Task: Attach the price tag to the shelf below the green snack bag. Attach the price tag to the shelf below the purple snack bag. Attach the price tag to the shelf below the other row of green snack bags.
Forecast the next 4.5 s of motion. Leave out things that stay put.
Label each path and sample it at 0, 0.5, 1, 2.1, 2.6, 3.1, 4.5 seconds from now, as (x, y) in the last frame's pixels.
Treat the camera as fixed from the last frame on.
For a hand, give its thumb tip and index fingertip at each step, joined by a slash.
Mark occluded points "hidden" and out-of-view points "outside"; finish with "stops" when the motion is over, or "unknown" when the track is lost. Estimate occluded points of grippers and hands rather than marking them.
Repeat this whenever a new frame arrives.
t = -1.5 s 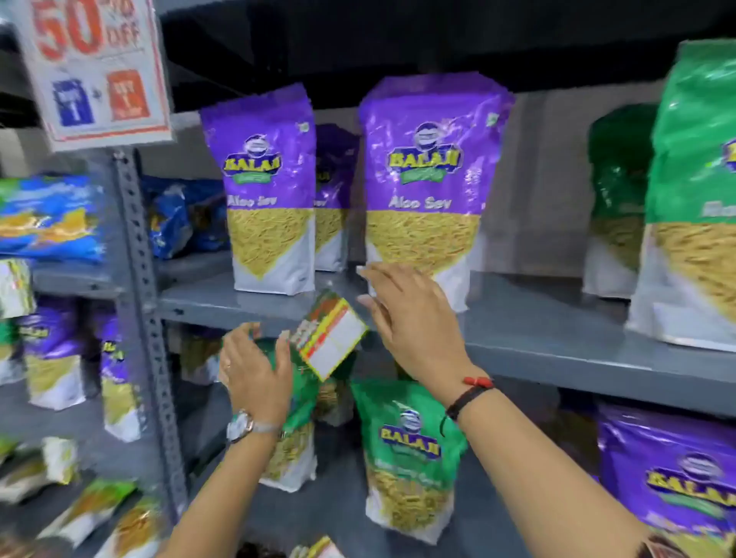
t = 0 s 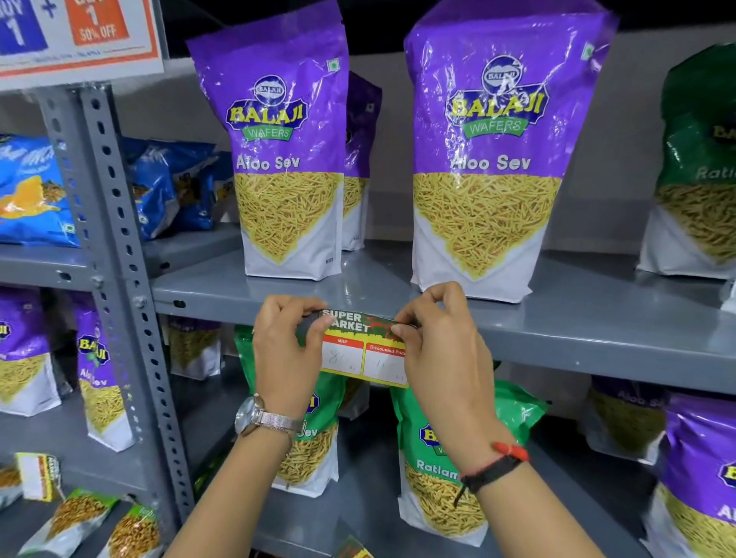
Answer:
yellow and green supermarket price tag: (363, 347) (364, 351) (377, 338) (377, 338) (377, 338) (377, 338) hidden
yellow and green supermarket price tag: (354, 550) (354, 550) (354, 550) outside outside outside hidden
left hand: (330, 312)/(325, 308) (327, 311)/(328, 309) (304, 387)/(277, 365) outside outside outside/(321, 536) outside
right hand: (406, 325)/(404, 324) (393, 318)/(395, 316) (366, 443)/(354, 429) outside outside outside/(386, 539) outside

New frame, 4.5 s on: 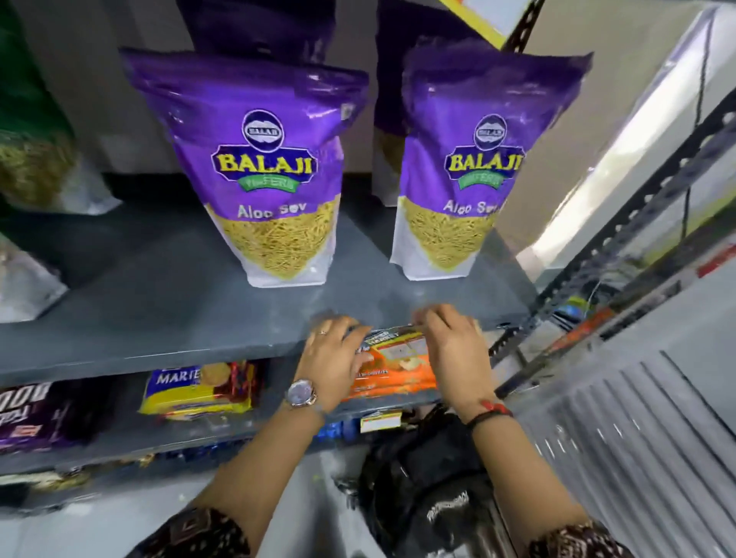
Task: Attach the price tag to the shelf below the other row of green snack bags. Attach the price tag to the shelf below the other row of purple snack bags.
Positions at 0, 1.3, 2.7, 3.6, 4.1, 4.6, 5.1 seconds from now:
yellow and green supermarket price tag: (393, 344) (386, 350) (431, 387) hidden hidden hidden hidden
yellow and green supermarket price tag: (489, 17) (489, 17) outside (457, 34) (435, 46) (431, 44) (425, 46)
left hand: (372, 353)/(366, 337) (352, 335)/(353, 343) outside outside outside outside outside
right hand: (428, 339)/(417, 323) (415, 333)/(415, 333) outside outside outside outside outside

